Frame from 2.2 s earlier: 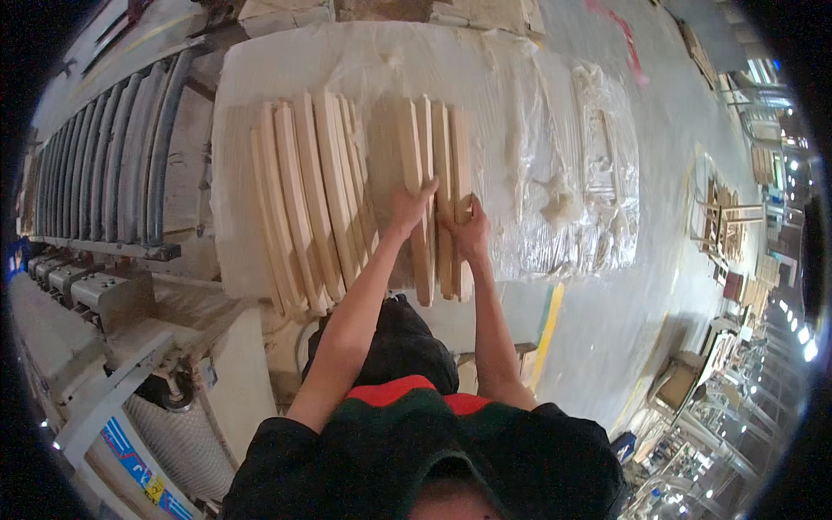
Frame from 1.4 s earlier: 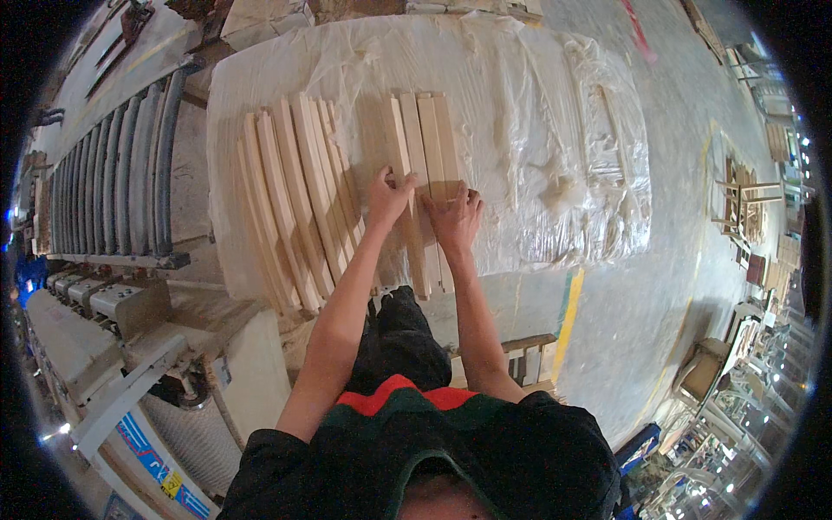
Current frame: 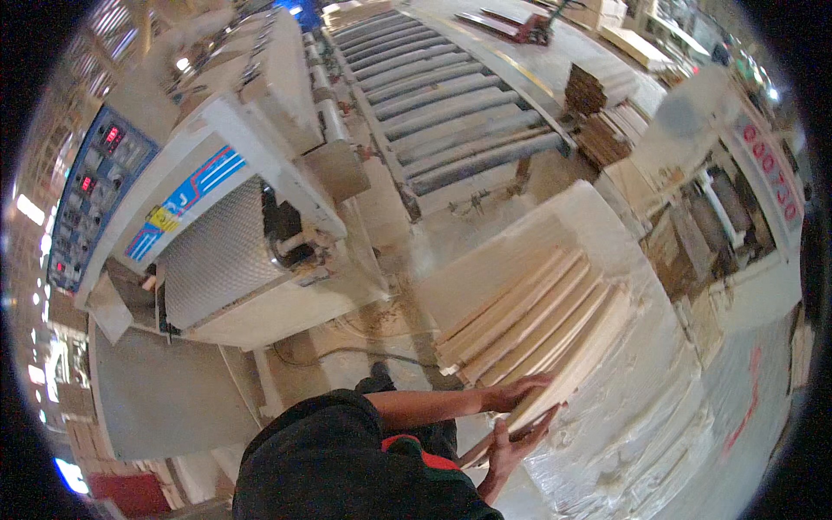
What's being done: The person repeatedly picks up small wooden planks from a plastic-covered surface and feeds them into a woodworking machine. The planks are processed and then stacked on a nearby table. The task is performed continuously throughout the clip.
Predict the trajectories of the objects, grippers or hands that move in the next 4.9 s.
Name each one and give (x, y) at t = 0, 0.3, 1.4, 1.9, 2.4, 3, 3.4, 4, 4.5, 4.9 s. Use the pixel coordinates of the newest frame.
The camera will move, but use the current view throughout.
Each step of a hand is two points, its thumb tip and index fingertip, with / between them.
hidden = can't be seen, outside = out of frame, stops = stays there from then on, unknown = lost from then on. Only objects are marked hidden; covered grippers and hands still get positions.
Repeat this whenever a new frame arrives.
bundle of light wooden planks: (566, 374) (365, 294) (232, 271) (227, 260) (225, 247) (240, 237) (241, 231) (238, 218) stops
left hand: (531, 410)/(549, 385) (409, 344)/(420, 337) (262, 295)/(281, 286) (251, 296)/(267, 284) (245, 301)/(259, 286) (250, 274)/(264, 268) (243, 261)/(257, 260) (457, 347)/(461, 328) (468, 349)/(471, 330) (464, 345)/(472, 320)
right hand: (499, 423)/(557, 408) (358, 397)/(404, 350) (257, 343)/(257, 307) (250, 328)/(251, 299) (247, 302)/(253, 276) (273, 272)/(279, 260) (262, 263)/(269, 250) (484, 332)/(515, 346) (485, 333)/(514, 342) (489, 325)/(508, 336)

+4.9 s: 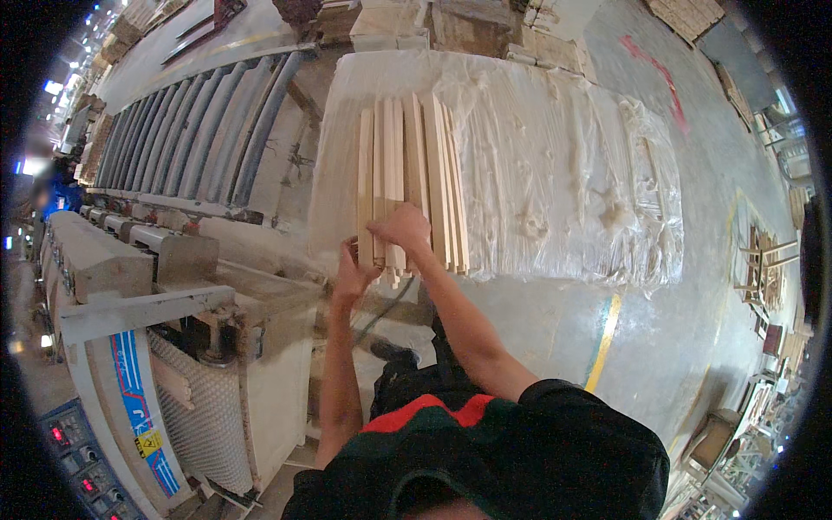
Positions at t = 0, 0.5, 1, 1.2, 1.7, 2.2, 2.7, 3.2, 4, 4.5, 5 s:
bundle of light wooden planks: (389, 182) (406, 187) (395, 206) (394, 204) (398, 220) (394, 224) (392, 226) (381, 234) (295, 329) (213, 427) (202, 416)
left hand: (377, 260)/(361, 239) (398, 212)/(396, 212) (413, 234)/(409, 228) (417, 239)/(410, 231) (417, 250)/(408, 241) (415, 260)/(407, 250) (415, 261)/(406, 252) (405, 266)/(388, 247) (364, 346)/(348, 339) (252, 417)/(252, 412) (242, 401)/(241, 397)
right hand: (372, 227)/(396, 217) (405, 236)/(426, 215) (420, 236)/(444, 221) (420, 238)/(442, 227) (425, 243)/(445, 230) (430, 247)/(435, 240) (424, 256)/(437, 241) (414, 265)/(419, 252) (374, 342)/(374, 322) (267, 396)/(264, 387) (236, 394)/(241, 388)

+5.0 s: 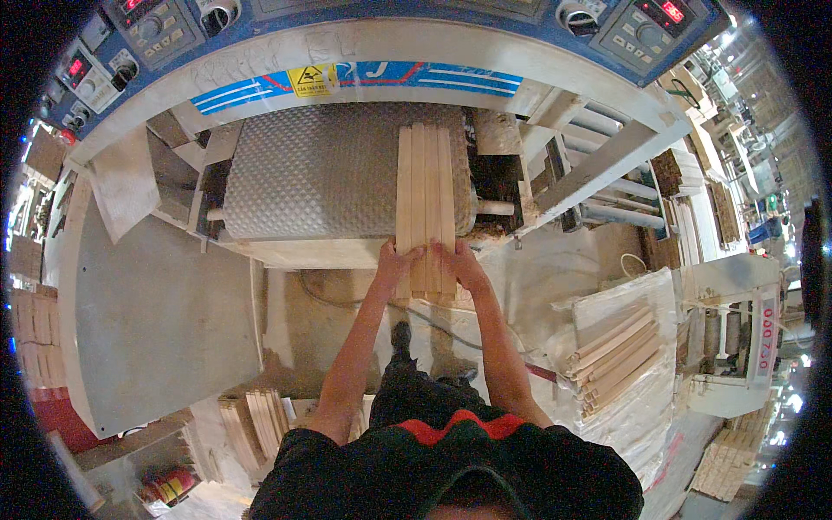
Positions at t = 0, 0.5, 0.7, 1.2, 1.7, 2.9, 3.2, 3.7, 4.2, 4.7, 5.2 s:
bundle of light wooden planks: (426, 208) (427, 192) (431, 182) (425, 174) (424, 164) (488, 163) (488, 163) (488, 163) hidden hidden hidden
bundle of light wooden planks: hidden hidden hidden hidden hidden (623, 346) (634, 370) (635, 391) (633, 403) stops
left hand: (422, 250)/(412, 240) (415, 215)/(415, 218) (407, 221)/(410, 221) (408, 210)/(406, 214) (390, 212)/(396, 216) (546, 359)/(552, 354) (598, 386)/(591, 381) (600, 404)/(611, 380) (593, 410)/(615, 393) (595, 421)/(617, 403) (595, 413)/(614, 393)
right hand: (435, 244)/(433, 244) (443, 239)/(441, 233) (434, 234)/(435, 233) (437, 224)/(436, 224) (431, 218)/(441, 221) (592, 372)/(607, 391) (590, 386)/(601, 401) (590, 415)/(591, 421) (600, 433)/(596, 439) (600, 432)/(596, 443) (602, 419)/(606, 436)

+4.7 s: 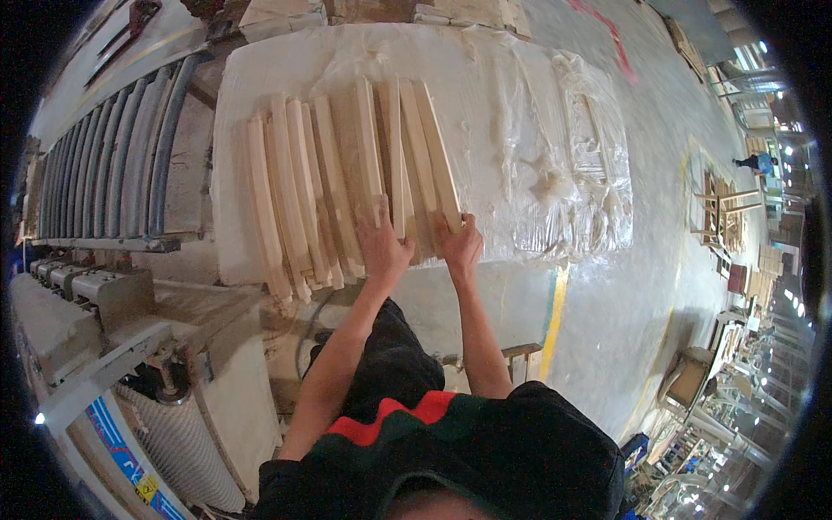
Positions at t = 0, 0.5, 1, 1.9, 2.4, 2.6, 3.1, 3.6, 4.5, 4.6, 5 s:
bundle of light wooden planks: (408, 162) (406, 162) (401, 169) (419, 168) (423, 170) (423, 192) (406, 274) (210, 433) (167, 438) (166, 438) (162, 432)
left hand: (408, 236)/(383, 198) (395, 233)/(367, 200) (362, 233)/(339, 204) (402, 215)/(397, 191) (397, 227)/(398, 216) (400, 282)/(402, 281) (411, 282)/(437, 280) (236, 429)/(234, 400) (209, 445)/(199, 426) (208, 445)/(198, 427) (199, 432)/(194, 416)
right hand: (437, 219)/(460, 218) (412, 216)/(455, 199) (410, 220)/(458, 191) (426, 219)/(465, 199) (410, 234)/(463, 206) (408, 268)/(458, 235) (422, 356)/(454, 307) (298, 448)/(256, 415) (199, 452)/(173, 427) (198, 454)/(172, 429) (207, 450)/(190, 427)

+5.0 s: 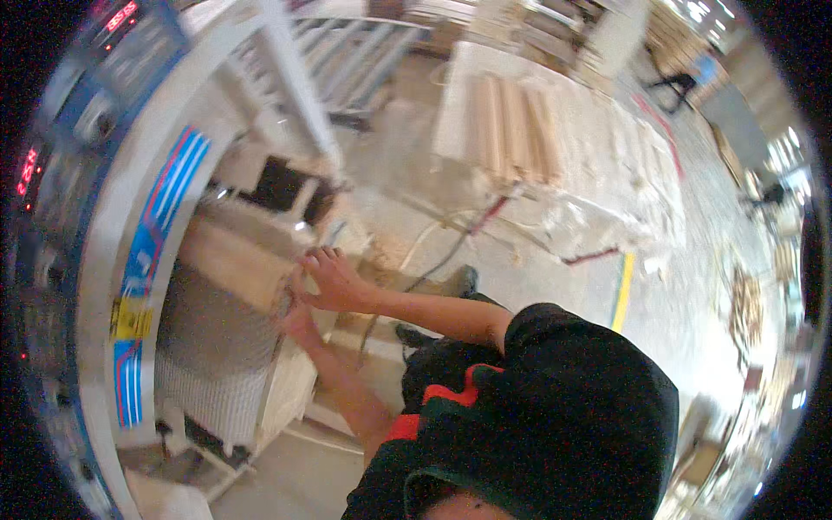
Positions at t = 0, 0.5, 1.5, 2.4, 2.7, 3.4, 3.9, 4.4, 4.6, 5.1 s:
bundle of light wooden planks: (235, 260) (223, 248) (223, 248) hidden hidden hidden hidden hidden hidden hidden
bundle of light wooden planks: (538, 135) (537, 133) (545, 132) (553, 146) (551, 156) (570, 191) (446, 198) (285, 275) (262, 275) (243, 270)
left hand: (267, 305)/(276, 282) (356, 240)/(368, 241) (546, 162)/(536, 151) (518, 202)/(529, 217) (525, 206)/(535, 211) (546, 187)/(575, 198) (435, 231)/(462, 175) (315, 344)/(316, 293) (311, 342)/(311, 298) (288, 323)/(287, 294)
right hand: (304, 296)/(306, 255) (544, 168)/(562, 165) (553, 167)/(567, 162) (539, 194)/(568, 184) (538, 209)/(568, 190) (551, 254)/(585, 234) (509, 275)/(504, 203) (322, 331)/(323, 262) (303, 329)/(297, 264) (288, 320)/(281, 263)

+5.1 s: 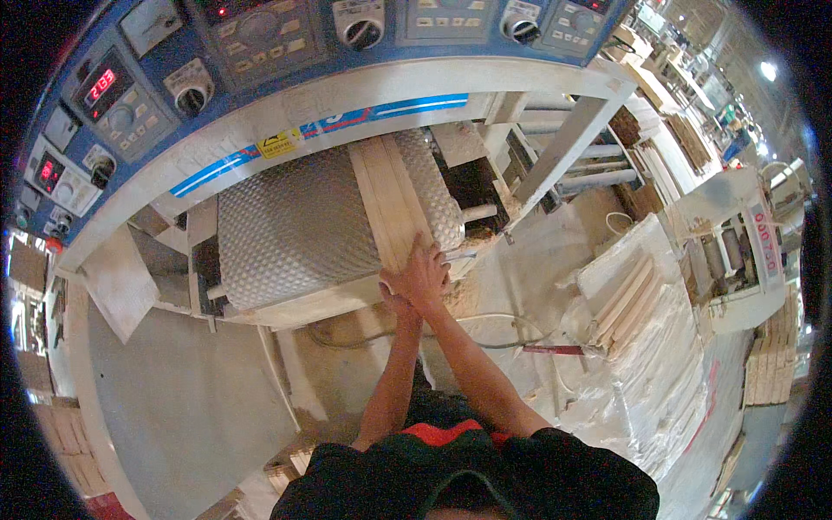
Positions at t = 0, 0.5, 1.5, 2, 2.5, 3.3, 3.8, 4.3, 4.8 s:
bundle of light wooden planks: (393, 208) (392, 205) (406, 176) (406, 176) (406, 176) hidden hidden hidden hidden
bundle of light wooden planks: (632, 309) (632, 309) (633, 312) (631, 302) (652, 333) (652, 344) (652, 352) (649, 348) (650, 345)
left hand: (382, 277)/(399, 257) (391, 248)/(394, 237) (526, 301)/(527, 312) (603, 350)/(611, 323) (623, 373)/(624, 349) (630, 373)/(630, 354) (621, 335)/(626, 317) (626, 350)/(624, 334) (634, 354)/(635, 338)
right hand: (385, 275)/(425, 235) (411, 256)/(437, 236) (617, 339)/(623, 351) (607, 323)/(608, 333) (631, 355)/(631, 365) (645, 369)/(648, 374) (645, 374)/(650, 379) (643, 375)/(646, 379) (636, 366)/(649, 374)

